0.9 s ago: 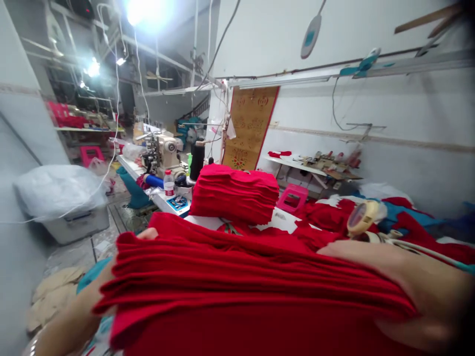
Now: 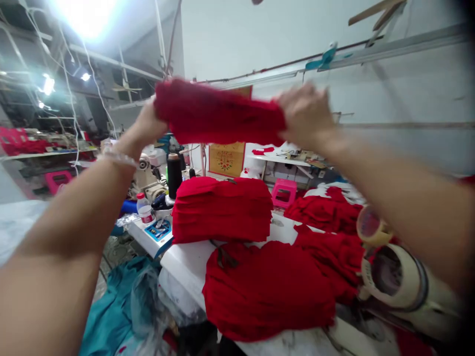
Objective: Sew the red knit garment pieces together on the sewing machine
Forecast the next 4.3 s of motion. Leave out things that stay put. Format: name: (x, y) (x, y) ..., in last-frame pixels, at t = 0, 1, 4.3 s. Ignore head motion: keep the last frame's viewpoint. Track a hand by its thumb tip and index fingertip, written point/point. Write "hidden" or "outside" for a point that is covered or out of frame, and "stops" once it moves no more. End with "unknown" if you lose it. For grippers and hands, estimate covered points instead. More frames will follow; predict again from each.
stack of red fabric pieces: (221, 114) (219, 192) (309, 222)
left hand: (188, 118)/(181, 106) (215, 205)/(223, 184) (293, 309)/(301, 291)
right hand: (276, 122)/(282, 107) (236, 156)/(240, 165) outside

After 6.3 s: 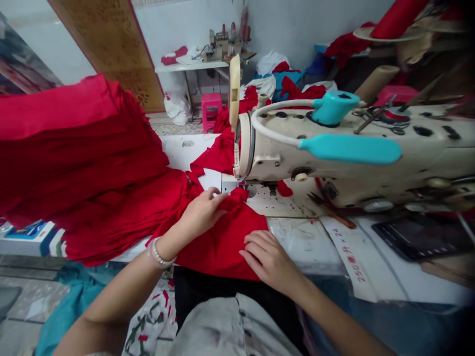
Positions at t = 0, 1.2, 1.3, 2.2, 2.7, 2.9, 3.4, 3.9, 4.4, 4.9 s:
red knit panel with straps: (219, 237) (265, 271) (255, 241) (247, 236) (234, 217) (245, 220) (245, 220) (245, 220) (253, 245) (253, 243)
red knit fabric piece: hidden hidden hidden hidden (145, 212) (144, 211) (152, 209) (114, 218) (222, 214) (227, 215)
left hand: (223, 209)/(224, 195) (208, 246)/(215, 204) (218, 238)/(220, 202) (211, 251)/(224, 204) (174, 178)/(183, 173) (176, 180)/(179, 180) (172, 176)/(173, 175) unknown

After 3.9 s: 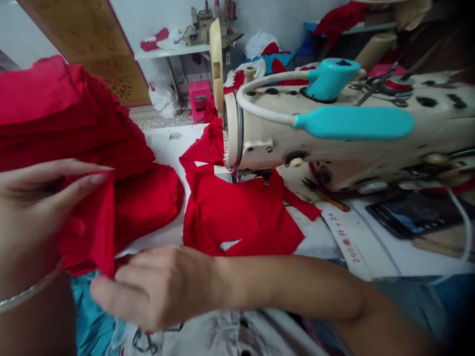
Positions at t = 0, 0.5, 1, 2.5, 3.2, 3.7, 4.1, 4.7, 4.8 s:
red knit panel with straps: (241, 216) (249, 239) (250, 236) (248, 220) (245, 228) (246, 226) (240, 213) (237, 225) (235, 223)
red knit fabric piece: (91, 225) (215, 210) (220, 210) (207, 196) (193, 221) (200, 221) (206, 196) (202, 208) (203, 207)
right hand: (124, 287)/(114, 281) (250, 218)/(242, 219) (251, 223)/(242, 223) (388, 198)/(374, 184) (245, 190)/(239, 181) (245, 199)/(234, 195) (268, 222)/(242, 213) (228, 265)/(226, 249) (246, 254)/(246, 244)

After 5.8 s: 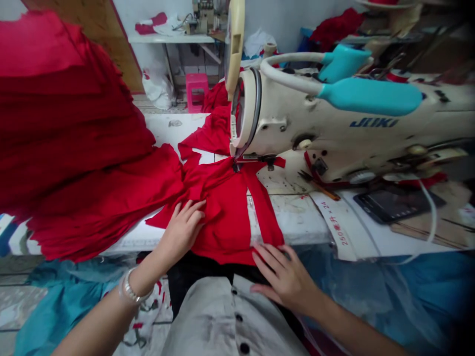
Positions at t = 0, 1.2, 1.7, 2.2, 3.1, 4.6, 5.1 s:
red knit panel with straps: (234, 213) (248, 205) (250, 201) (245, 194) (250, 200) (246, 198) (243, 203)
red knit fabric piece: (208, 193) (215, 201) (216, 197) (213, 186) (215, 196) (214, 190) (212, 185)
left hand: (200, 223)/(206, 223) (238, 241)/(243, 232) (237, 235)/(244, 226) (224, 217)/(238, 207) (227, 184)/(235, 179) (242, 223)/(245, 215) (232, 213)/(239, 211)
right hand: (250, 277)/(251, 252) (254, 246)/(245, 239) (256, 247)/(250, 243) (253, 205)/(242, 196) (277, 268)/(276, 269) (229, 270)/(226, 243) (252, 196)/(237, 187)

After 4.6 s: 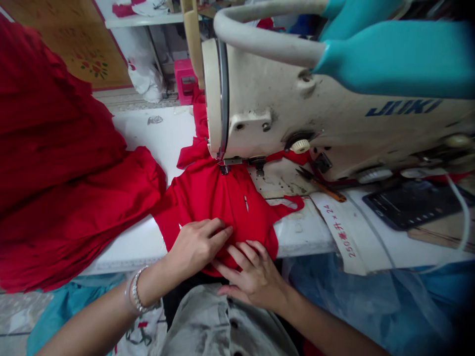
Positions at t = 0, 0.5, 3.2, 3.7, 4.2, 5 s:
red knit panel with straps: (234, 208) (230, 215) (213, 181) (189, 123) stops
red knit fabric piece: (197, 200) (195, 194) (187, 165) hidden hidden hidden
left hand: (228, 240)/(233, 228) (219, 225)/(228, 221) (207, 189)/(206, 183) (67, 96)/(31, 43) (164, 164)/(165, 185) (203, 212)/(199, 218)
right hand: (216, 293)/(212, 262) (241, 205)/(224, 195) (249, 199)/(240, 181) unknown

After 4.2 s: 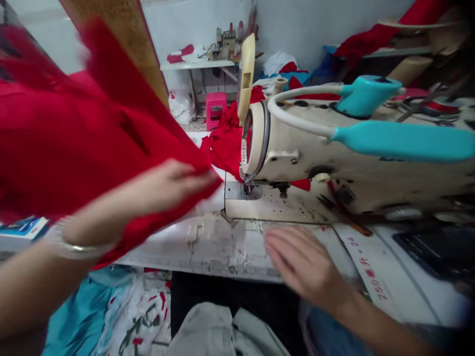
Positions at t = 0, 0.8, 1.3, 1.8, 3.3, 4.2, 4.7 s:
red knit panel with straps: (115, 143) (225, 240) (261, 266) (251, 252) (245, 233) stops
red knit fabric piece: hidden (157, 197) (157, 197) (157, 197) (149, 210) (141, 213) (139, 213)
left hand: (215, 179)/(205, 195) (233, 222)/(226, 227) (208, 245)/(214, 200) (187, 245)/(204, 207) (179, 185)/(180, 183) (180, 193)/(180, 189) (162, 177)/(163, 178)
right hand: (270, 244)/(261, 240) (247, 235)/(245, 213) unknown

